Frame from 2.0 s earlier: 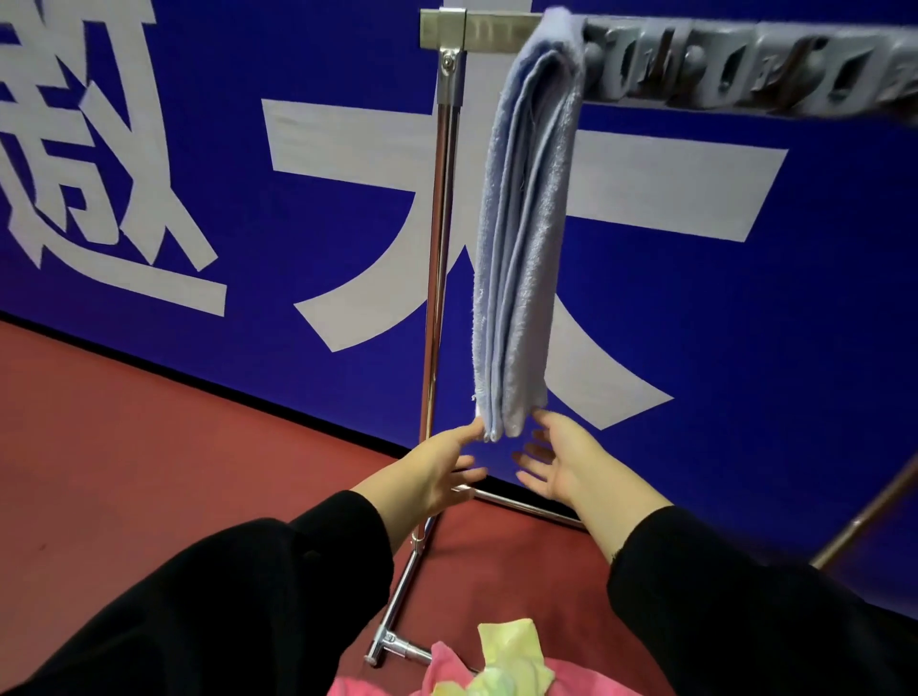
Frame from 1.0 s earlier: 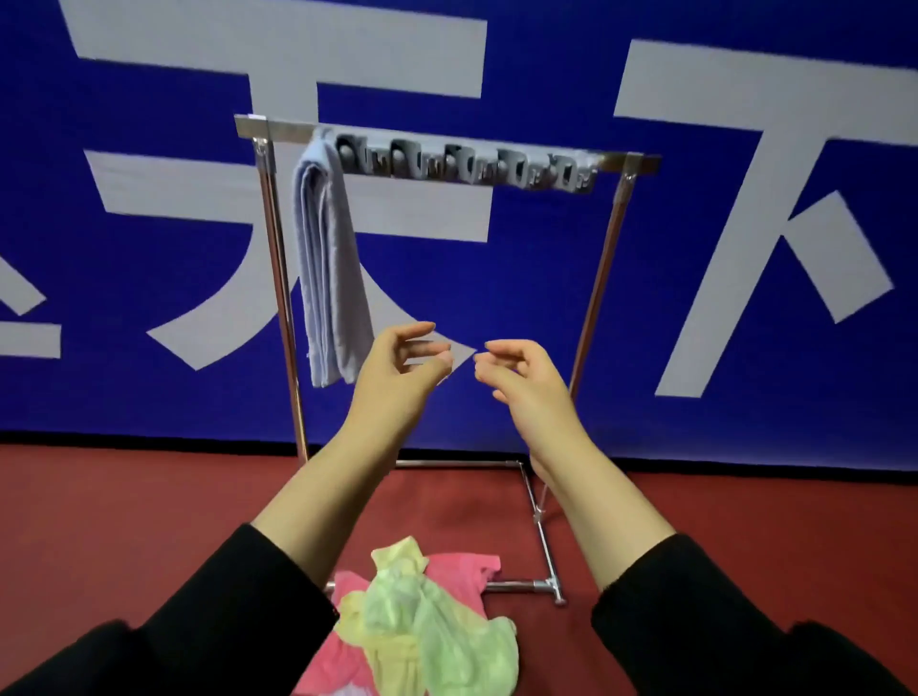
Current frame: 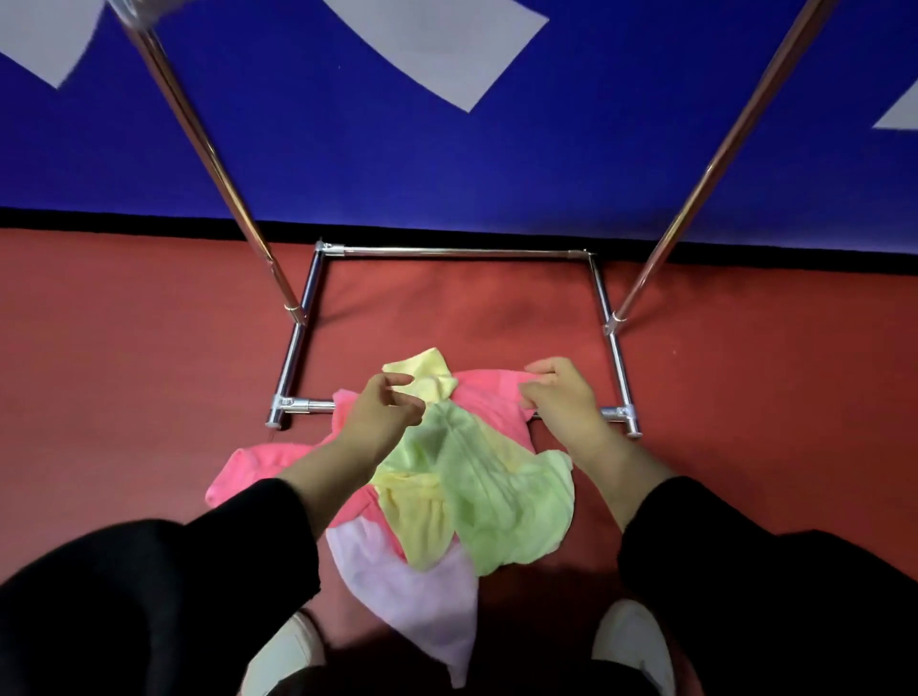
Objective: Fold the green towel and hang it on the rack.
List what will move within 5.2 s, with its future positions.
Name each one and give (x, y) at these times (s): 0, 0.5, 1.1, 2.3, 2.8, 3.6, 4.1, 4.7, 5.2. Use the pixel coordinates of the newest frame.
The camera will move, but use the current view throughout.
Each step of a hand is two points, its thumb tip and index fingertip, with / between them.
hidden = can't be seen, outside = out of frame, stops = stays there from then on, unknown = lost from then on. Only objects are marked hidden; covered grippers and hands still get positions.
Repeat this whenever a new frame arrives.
light green towel: (488, 488) (461, 475) (454, 494) (437, 516) (452, 506) (448, 508) (442, 503) (448, 499) (446, 492)
left hand: (419, 409)/(410, 386) (412, 456)/(398, 427) (379, 482)/(395, 476) (428, 435)/(441, 457) (437, 466)/(437, 462) (434, 477)/(450, 462) (443, 449)/(437, 463) (395, 477)/(391, 489) (398, 431)/(393, 443)
right hand: (527, 397)/(524, 377) (467, 481)/(477, 452) (481, 533)/(477, 540) (460, 470)/(459, 448) (511, 504)/(508, 507) (501, 481)/(514, 455) (492, 438)/(487, 436) (586, 430)/(586, 437) (574, 424)/(575, 429)

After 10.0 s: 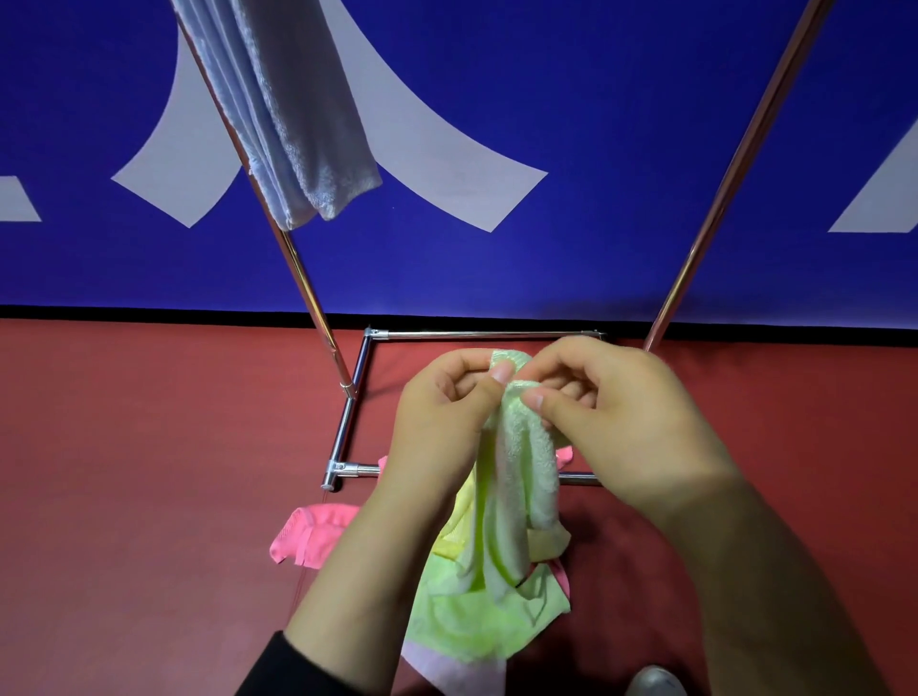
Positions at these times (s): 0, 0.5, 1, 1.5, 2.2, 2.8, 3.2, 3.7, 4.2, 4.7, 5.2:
light green towel: (502, 517) (510, 515) (511, 517) (492, 517) (474, 484) (459, 511) (499, 504) (480, 481) (509, 563) hidden hidden
left hand: (507, 369)/(517, 368) (513, 366)/(530, 375) (536, 372)/(544, 373) (488, 353)/(502, 361) (390, 322)/(408, 332) (442, 329)/(458, 344) (481, 345)/(494, 363) (419, 326)/(428, 342) (335, 219)/(368, 247) unknown
right hand: (524, 388)/(516, 389) (531, 375)/(539, 376) (538, 369)/(547, 370) (509, 406)/(514, 385) (561, 407)/(557, 384) (514, 426)/(527, 341) (509, 449)/(519, 423) (583, 370)/(578, 369) (694, 264)/(700, 268) unknown

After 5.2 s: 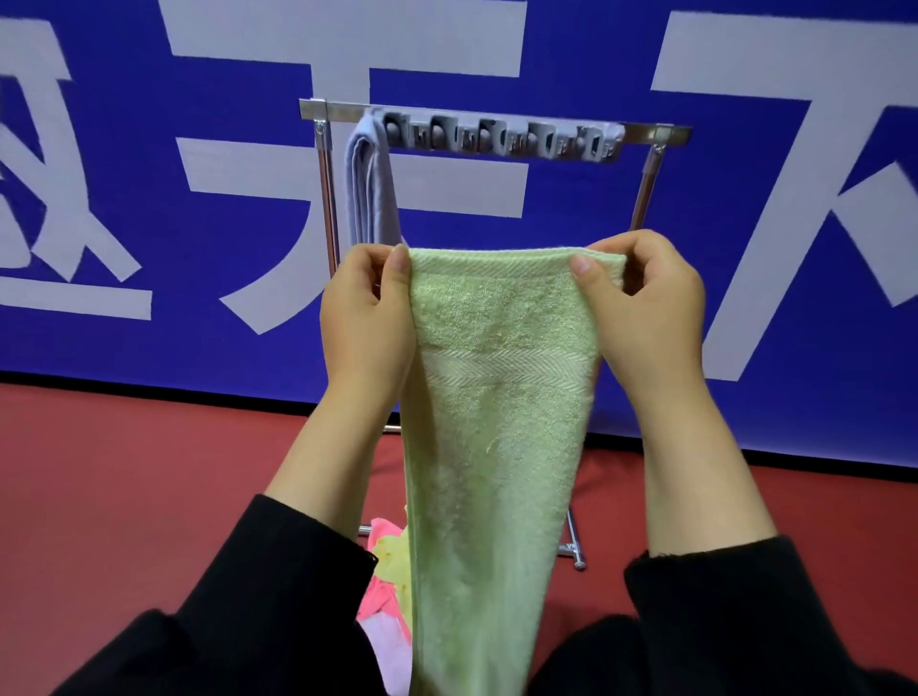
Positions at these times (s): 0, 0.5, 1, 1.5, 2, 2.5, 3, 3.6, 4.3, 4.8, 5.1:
light green towel: (491, 466) (464, 479) (455, 491) (449, 496) (447, 494) (442, 524) (460, 513) (465, 497) (465, 494) (457, 480) (457, 476)
left hand: (397, 245)/(412, 264) (416, 341)/(423, 354) (421, 398)/(426, 409) (429, 404)/(431, 418) (432, 409)/(432, 425) (479, 446)/(477, 454) (483, 437)/(481, 450) (480, 434)/(480, 438) (477, 420)/(475, 434) (468, 410)/(472, 416) (467, 407)/(467, 414)
right hand: (580, 252)/(588, 258) (529, 359)/(534, 361) (518, 429)/(517, 419) (510, 463)/(471, 464) (466, 469)/(467, 467) (441, 487)/(452, 490) (465, 471)/(474, 476) (477, 433)/(486, 442) (481, 430)/(491, 438) (480, 422)/(506, 387) (478, 436)/(481, 434)

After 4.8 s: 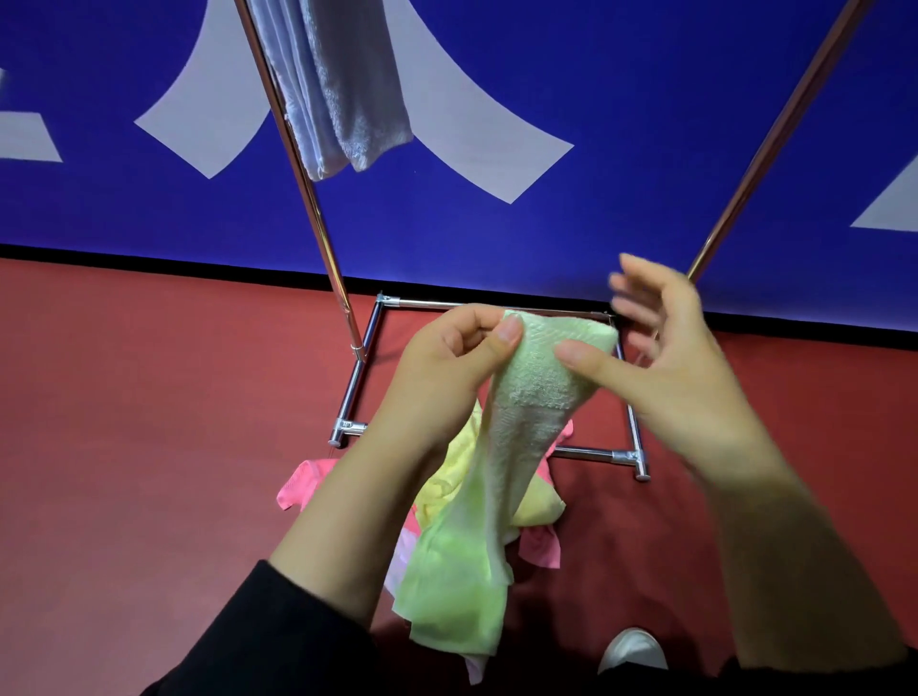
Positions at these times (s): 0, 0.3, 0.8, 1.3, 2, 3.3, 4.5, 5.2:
light green towel: (495, 474) (494, 475) (542, 499) hidden (616, 652) (515, 427) (562, 495) (528, 492)
left hand: (518, 324)/(528, 339) (518, 320)/(519, 341) (584, 375)/(607, 331) unknown
right hand: (547, 357)/(602, 271) (543, 390)/(547, 377) (575, 346)/(580, 328) unknown

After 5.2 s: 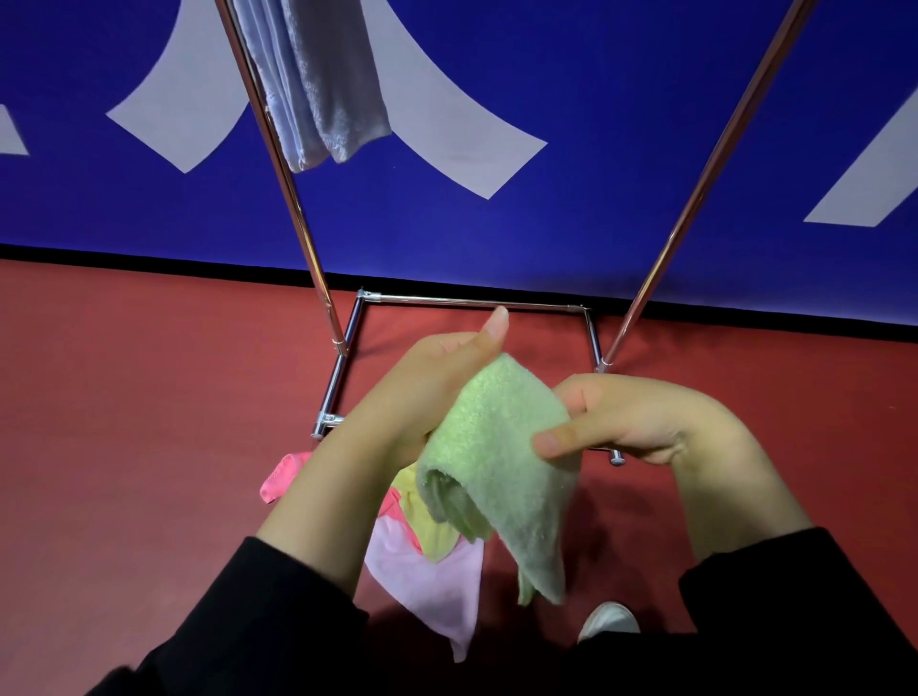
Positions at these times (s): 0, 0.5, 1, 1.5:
light green towel: (502, 452) (501, 432) (543, 473) (481, 427)
left hand: (510, 311)/(504, 377) (469, 297)/(441, 364) (544, 336)/(513, 418) (505, 352)/(519, 375)
right hand: (521, 455)/(513, 464) (582, 394)/(561, 411) (535, 425)/(527, 440) (542, 433)/(531, 410)

